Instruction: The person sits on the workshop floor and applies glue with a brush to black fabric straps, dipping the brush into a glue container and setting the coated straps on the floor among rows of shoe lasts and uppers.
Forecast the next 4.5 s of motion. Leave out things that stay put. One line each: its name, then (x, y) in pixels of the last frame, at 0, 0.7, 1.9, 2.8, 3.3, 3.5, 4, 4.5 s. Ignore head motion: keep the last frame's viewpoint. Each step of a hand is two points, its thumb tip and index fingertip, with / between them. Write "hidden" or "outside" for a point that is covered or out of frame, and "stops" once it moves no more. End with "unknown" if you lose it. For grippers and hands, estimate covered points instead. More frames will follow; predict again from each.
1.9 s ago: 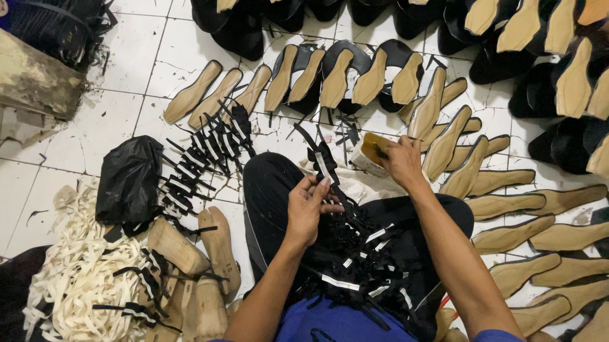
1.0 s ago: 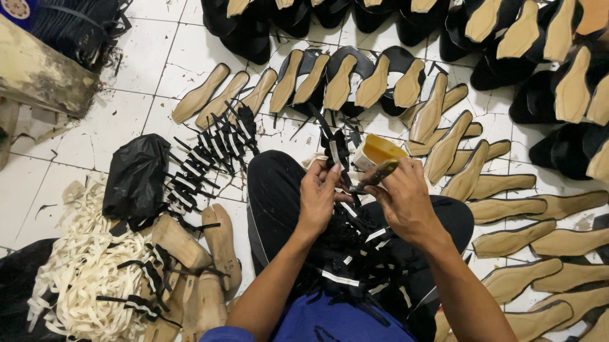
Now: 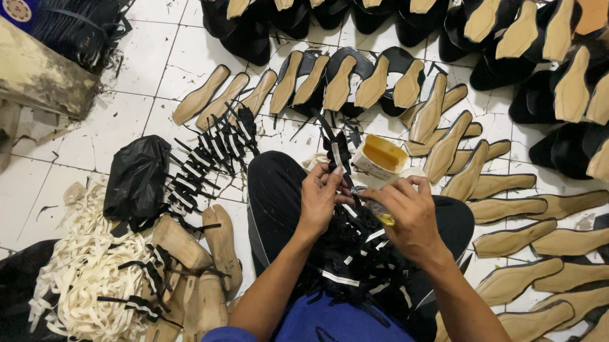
glue brush with yellow-tipped handle: (376, 207) (408, 170) (395, 186) (385, 222) (406, 207) (422, 202) (451, 189) (453, 193)
black fabric strap with white stripe: (337, 154) (366, 191) (342, 152) (323, 144) (235, 134) (199, 151) hidden hidden
left hand: (338, 170)/(341, 172) (362, 205)/(361, 196) (342, 174)/(345, 180) (328, 162)/(330, 169) (238, 143)/(243, 151) (206, 152)/(213, 159) (228, 156)/(222, 143) (350, 121)/(344, 115)
right hand: (380, 211)/(364, 192) (388, 195)/(401, 143) (374, 191)/(392, 160) (370, 212)/(369, 196) (388, 204)/(390, 191) (402, 199)/(404, 187) (431, 183)/(436, 176) (440, 184)/(444, 178)

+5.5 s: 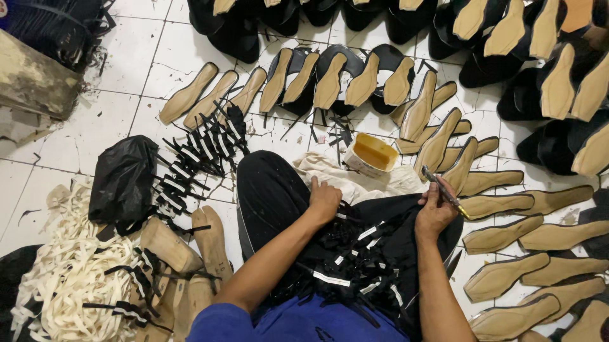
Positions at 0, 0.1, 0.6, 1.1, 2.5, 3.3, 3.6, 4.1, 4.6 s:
glue brush with yellow-tipped handle: (444, 192) (445, 192) (445, 190) (444, 189) (427, 179) (415, 155) (412, 153) (393, 142) (378, 147)
black fabric strap with white stripe: hidden hidden hidden hidden (354, 187) (359, 181) (362, 187) (307, 164) (298, 162)
left hand: (334, 200)/(337, 195) (336, 197)/(338, 197) (342, 203)/(344, 201) (351, 202)/(350, 199) (299, 166)/(320, 163) (362, 197)/(373, 203) (360, 208)/(357, 211) (313, 187)/(317, 193) (305, 178)/(309, 185)
right hand: (433, 183)/(437, 177) (432, 182)/(436, 177) (432, 180)/(436, 175) (432, 179)/(436, 174) (386, 198)/(424, 152) (379, 180)/(415, 131) (369, 181)/(413, 129) (385, 149)/(387, 144) (374, 155)/(376, 146)

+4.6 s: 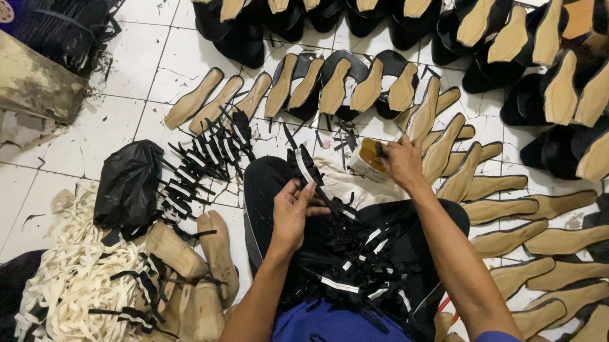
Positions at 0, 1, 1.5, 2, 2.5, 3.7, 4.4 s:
glue brush with yellow-tipped handle: (383, 151) (374, 191) (420, 161) (372, 192) (369, 185) (404, 212) (372, 225)
black fabric strap with white stripe: (304, 166) (329, 147) (342, 159) (354, 202) (363, 207) (332, 155) (323, 152)
left hand: (311, 183)/(315, 190) (336, 165)/(337, 170) (348, 177)/(351, 178) (355, 209)/(354, 215) (365, 209)/(366, 211) (343, 162)/(342, 170) (332, 158)/(333, 165)
right hand: (378, 159)/(381, 151) (365, 198)/(363, 186) (394, 167)/(398, 145) (386, 215)/(360, 172) (373, 203)/(360, 162) (385, 202)/(384, 188) (370, 226)/(362, 202)

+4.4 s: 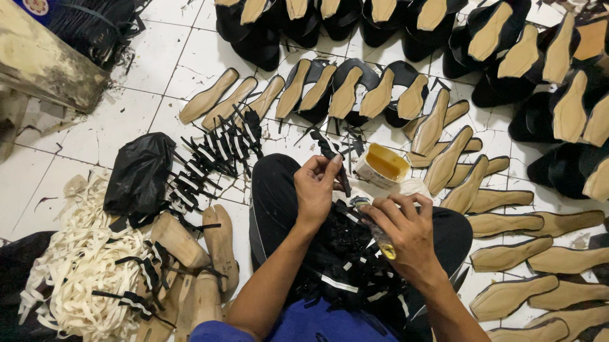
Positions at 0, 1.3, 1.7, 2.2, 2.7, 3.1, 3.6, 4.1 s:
glue brush with yellow-tipped handle: (374, 227) (449, 204) (441, 202) (429, 194) (414, 193) (427, 189) (442, 187) (400, 233)
black ruffled fabric strap: hidden hidden (349, 213) (363, 191) (377, 180) (379, 196) (370, 190) (352, 159)
left hand: (338, 160)/(339, 167) (224, 165)/(223, 156) (346, 209)/(345, 202) (366, 192)/(368, 191) (369, 201)/(368, 190) (371, 210)/(374, 208) (368, 204)/(365, 212) (351, 173)/(353, 178)
right hand: (371, 228)/(365, 204) (429, 199)/(433, 193) (427, 195)/(428, 191) (412, 197)/(417, 178) (377, 203)/(428, 171) (384, 207)/(436, 168) (402, 196)/(445, 163) (382, 216)/(384, 203)

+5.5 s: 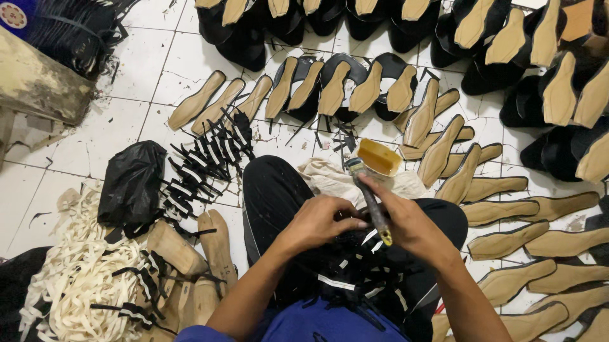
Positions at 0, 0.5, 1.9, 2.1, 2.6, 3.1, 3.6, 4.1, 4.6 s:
glue brush with yellow-tipped handle: (371, 201) (423, 199) (409, 218) (383, 219) (378, 223) (415, 206) (425, 207) (444, 195) (438, 201)
black ruffled fabric strap: (362, 220) (338, 163) (329, 150) (329, 151) (325, 149) (219, 150) (173, 199) hidden hidden
left hand: (360, 222)/(355, 216) (339, 179)/(344, 183) (336, 161)/(339, 163) (336, 161)/(338, 162) (333, 161)/(335, 162) (233, 161)/(230, 160) (181, 190)/(166, 186) (373, 219)/(375, 187) (360, 228)/(356, 215)
right hand: (376, 219)/(362, 173) (400, 195)/(422, 166) (382, 206)/(385, 193) (368, 210)/(369, 195) (364, 213)/(364, 200) (392, 203)/(395, 191) (401, 200)/(403, 189) (439, 194)/(450, 172) (419, 201)/(437, 182)

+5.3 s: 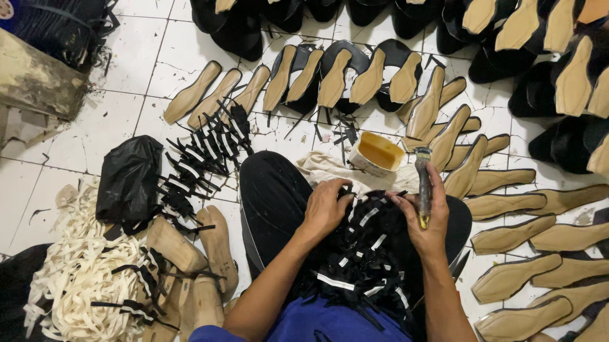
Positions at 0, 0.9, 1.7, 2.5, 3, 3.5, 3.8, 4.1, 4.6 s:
glue brush with yellow-tipped handle: (423, 187) (416, 169) (385, 190) (384, 150) (390, 144) (394, 176) (362, 183) (367, 198) (399, 166)
black fabric strap with white stripe: (360, 198) (365, 190) (335, 165) (319, 165) (310, 158) (328, 152) (329, 151) (322, 147) (368, 195)
left hand: (352, 194)/(349, 180) (363, 211)/(360, 174) (341, 181)/(336, 174) (325, 185)/(328, 189) (318, 173)/(317, 177) (333, 165)/(335, 160) (334, 166)/(336, 162) (326, 162)/(328, 159) (361, 210)/(360, 194)
right hand: (399, 197)/(427, 165) (388, 183)/(415, 145) (361, 204)/(383, 167) (385, 156)/(384, 150) (388, 157)/(389, 150) (376, 186)/(374, 176) (357, 192)/(352, 180) (367, 209)/(361, 198) (374, 194)/(384, 140)

